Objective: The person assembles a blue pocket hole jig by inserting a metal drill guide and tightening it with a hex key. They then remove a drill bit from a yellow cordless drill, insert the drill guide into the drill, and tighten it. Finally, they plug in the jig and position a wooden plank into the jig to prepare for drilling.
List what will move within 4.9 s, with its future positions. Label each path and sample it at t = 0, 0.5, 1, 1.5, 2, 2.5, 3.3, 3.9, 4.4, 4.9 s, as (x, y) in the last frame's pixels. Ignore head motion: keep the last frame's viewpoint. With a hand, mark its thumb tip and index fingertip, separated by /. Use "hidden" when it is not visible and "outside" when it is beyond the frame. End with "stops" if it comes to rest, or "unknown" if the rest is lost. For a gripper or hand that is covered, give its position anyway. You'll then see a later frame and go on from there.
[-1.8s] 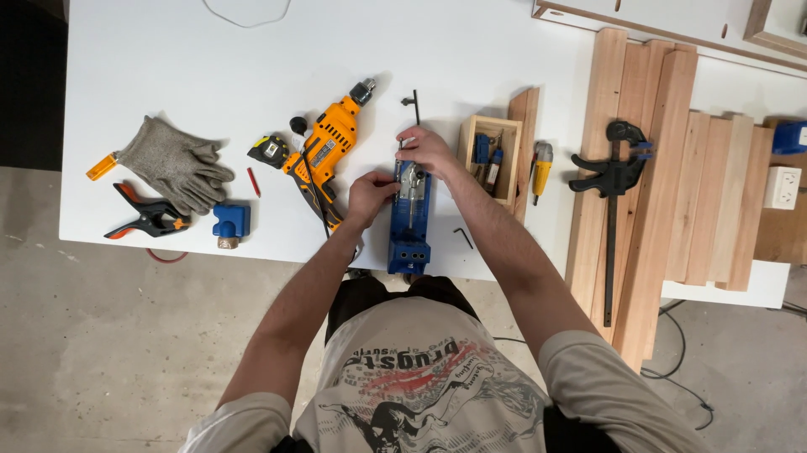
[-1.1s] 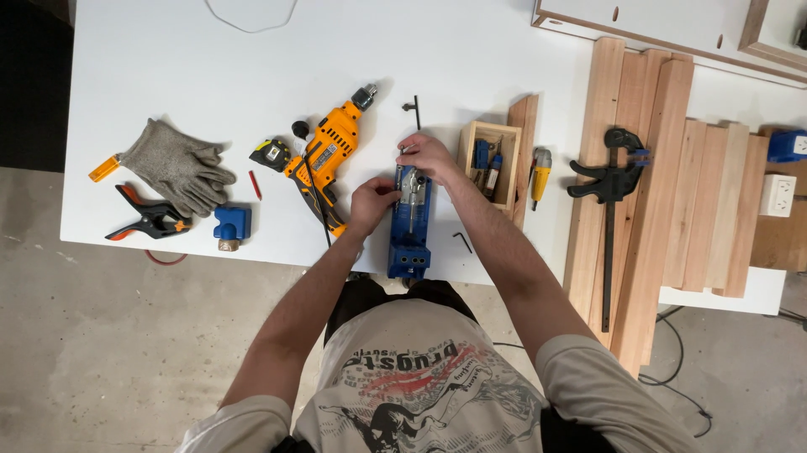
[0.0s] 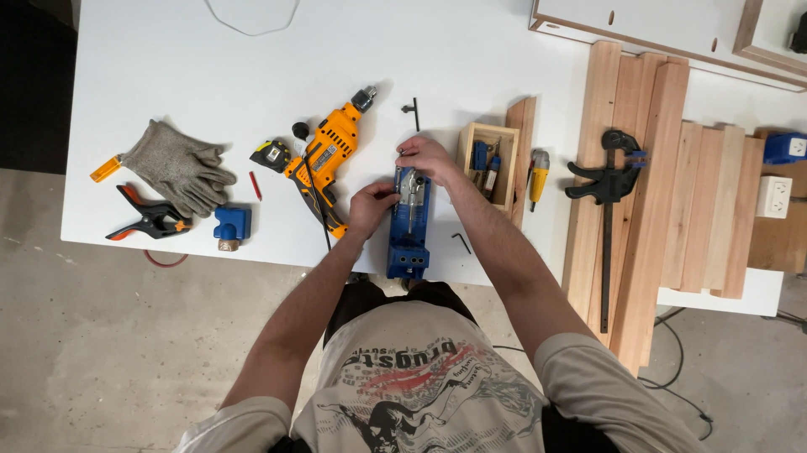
small black hex key: (462, 239) (462, 239) (462, 239) (462, 239) (462, 239) (440, 212) (397, 160) hidden hidden hidden
left hand: (402, 196)/(395, 186) (403, 196)/(396, 185) (402, 197)/(393, 175) (401, 196)/(393, 166) (402, 196)/(395, 169) stops
right hand: (394, 164)/(398, 149) (394, 165)/(398, 149) (395, 164)/(398, 150) (394, 163)/(397, 148) (394, 162)/(397, 148) (451, 233)/(452, 229) (405, 153)/(401, 155) (399, 162)/(395, 161) stops

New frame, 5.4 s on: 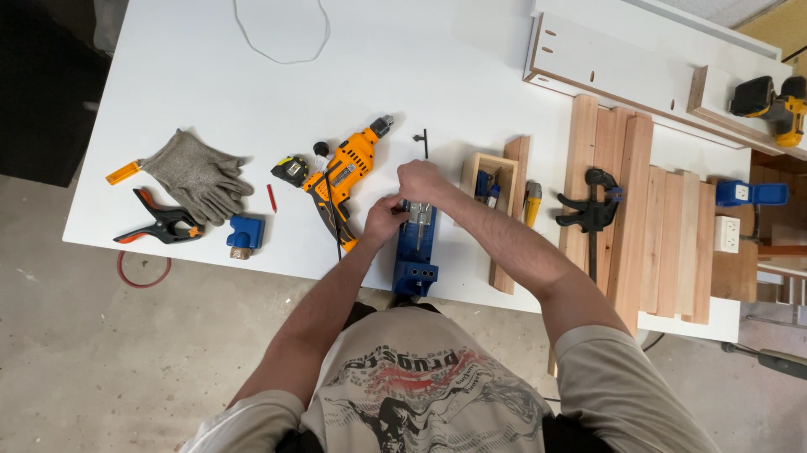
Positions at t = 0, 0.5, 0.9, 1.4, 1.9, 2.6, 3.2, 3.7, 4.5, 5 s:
stepped metal drill bit: (406, 198) (406, 194) (403, 195) (404, 193) (417, 197) (435, 202) (437, 202) (432, 195) (423, 228) (471, 214)
small black hex key: hidden (416, 179) (461, 244) (448, 239) (447, 212) (453, 196) (448, 206) (485, 207) (530, 208) (542, 254)
left hand: (412, 214)/(405, 193) (410, 208)/(400, 189) (408, 197)/(402, 186) (414, 183)/(406, 178) (412, 188)/(430, 190) (430, 195)/(435, 201) (432, 190)/(454, 202) (428, 192)/(447, 193) (434, 222)/(437, 220) (469, 217)/(480, 215)
right hand: (397, 191)/(401, 192) (426, 174)/(417, 172) (465, 246)/(459, 246) (449, 241)/(446, 249) (456, 218)/(447, 205) (457, 204)/(450, 204) (447, 210)/(448, 198) (438, 208)/(441, 200) (532, 209)/(530, 206) (542, 255)/(546, 251)

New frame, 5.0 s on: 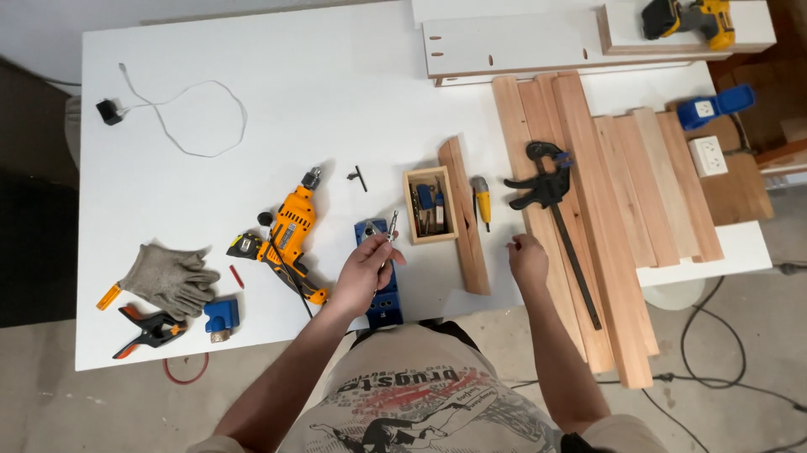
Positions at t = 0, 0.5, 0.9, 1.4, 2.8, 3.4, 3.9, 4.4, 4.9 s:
stepped metal drill bit: (388, 239) (394, 252) (353, 239) (347, 231) (339, 145) (339, 146) (336, 147) (334, 147) (329, 147)
orange corded drill: (290, 230) (290, 230) (290, 230) (293, 230) (302, 230) stops
left hand: (385, 243)/(400, 237) (394, 258)/(393, 258) (339, 235)/(341, 235) (299, 208)/(280, 195) (319, 180)/(307, 182) (321, 183)/(303, 175) (323, 182)/(302, 179) (315, 176)/(307, 184) (318, 186)/(302, 186)
right hand: (511, 246)/(515, 240) (404, 255)/(401, 251) (367, 246)/(367, 236) (354, 237)/(355, 233) (326, 148)/(331, 151) (327, 150)/(330, 153) (321, 155)/(326, 159) (317, 153)/(322, 159) (357, 166)/(366, 162)

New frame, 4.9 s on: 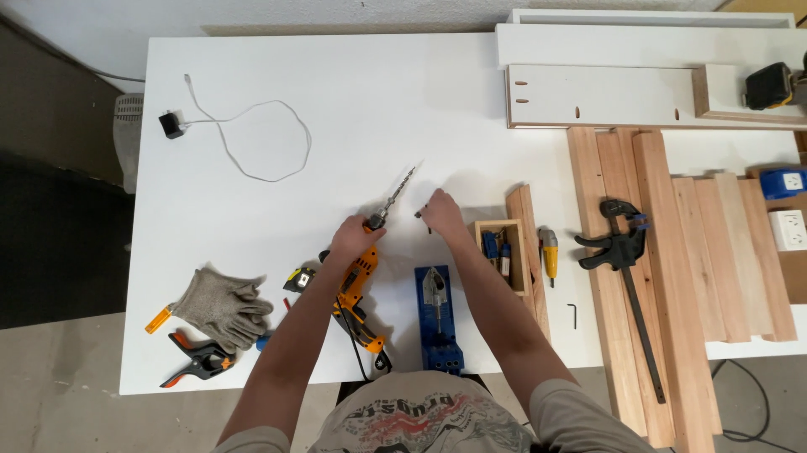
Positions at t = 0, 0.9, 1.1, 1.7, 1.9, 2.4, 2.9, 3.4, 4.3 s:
stepped metal drill bit: (400, 187) (389, 184) (388, 182) (385, 179) (384, 180) (381, 179) (369, 181) (381, 189) (386, 198)
orange corded drill: (358, 269) (354, 275) (352, 274) (349, 271) (350, 272) (351, 271) (341, 282) (348, 303) (346, 316)
black chuck key: (424, 218) (386, 214) (383, 213) (380, 211) (379, 210) (376, 209) (388, 214) (377, 249) (376, 263)
left hand: (387, 229)/(366, 224) (377, 226)/(361, 225) (376, 225)/(362, 225) (372, 224)/(360, 222) (372, 224)/(359, 221) (372, 223)/(358, 218) (365, 230)/(352, 227) (369, 254)/(357, 252) (372, 266)/(359, 260)
right hand: (423, 206)/(431, 202) (386, 218)/(385, 212) (388, 214)/(386, 214) (378, 211)/(378, 212) (377, 212)/(379, 212) (374, 211)/(378, 207) (385, 218)/(385, 214) (379, 250)/(375, 248) (375, 271)/(381, 250)

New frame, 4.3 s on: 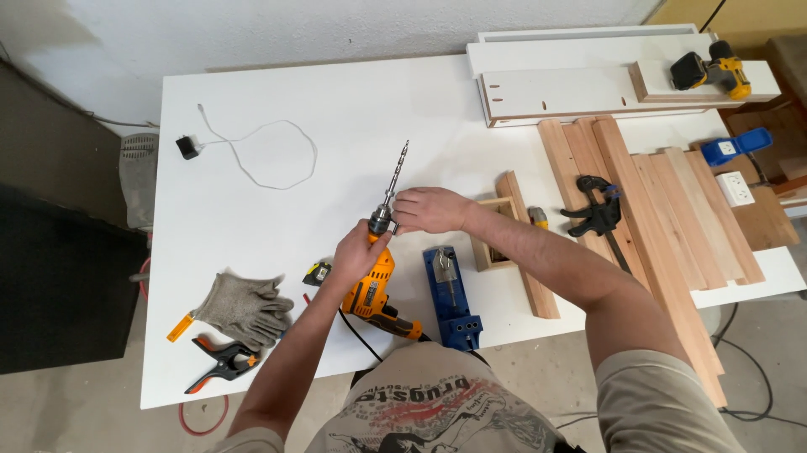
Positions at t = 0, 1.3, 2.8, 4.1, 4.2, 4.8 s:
stepped metal drill bit: (396, 172) (388, 180) (373, 173) (385, 178) stops
orange corded drill: (369, 282) (367, 293) (361, 281) (362, 258) stops
black chuck key: (395, 224) (379, 231) (398, 220) stops
left hand: (390, 234)/(376, 234) (380, 245)/(363, 227) (383, 227)/(357, 221) (377, 236)/(351, 239) (376, 236)/(348, 238) (469, 346)/(456, 310)
right hand: (394, 234)/(397, 216) (374, 229)/(394, 248) (357, 293)/(360, 256) (495, 277)/(493, 280) (530, 284)/(527, 292) (625, 271)/(628, 262)

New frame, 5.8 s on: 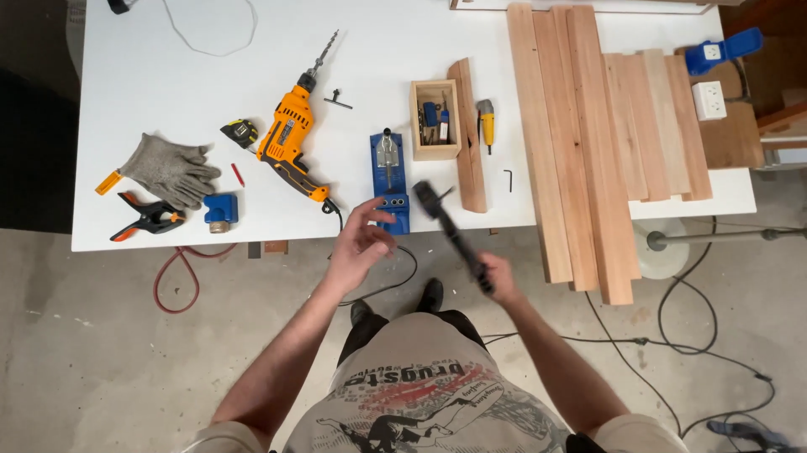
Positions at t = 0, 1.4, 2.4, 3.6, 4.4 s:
black bar clamp: (448, 226) (394, 249) (392, 236) (396, 253) (396, 253)
black power cord with plug: (327, 251) (327, 251) (327, 251) (313, 320) outside
left hand: (390, 245)/(381, 200) (406, 253)/(387, 234) (405, 247)/(388, 227) (331, 242)/(344, 247) (425, 382)/(405, 368)
right hand: (468, 255)/(475, 265) (393, 261)/(397, 256) (381, 266)/(388, 261) (354, 332)/(361, 337) (430, 375)/(444, 380)

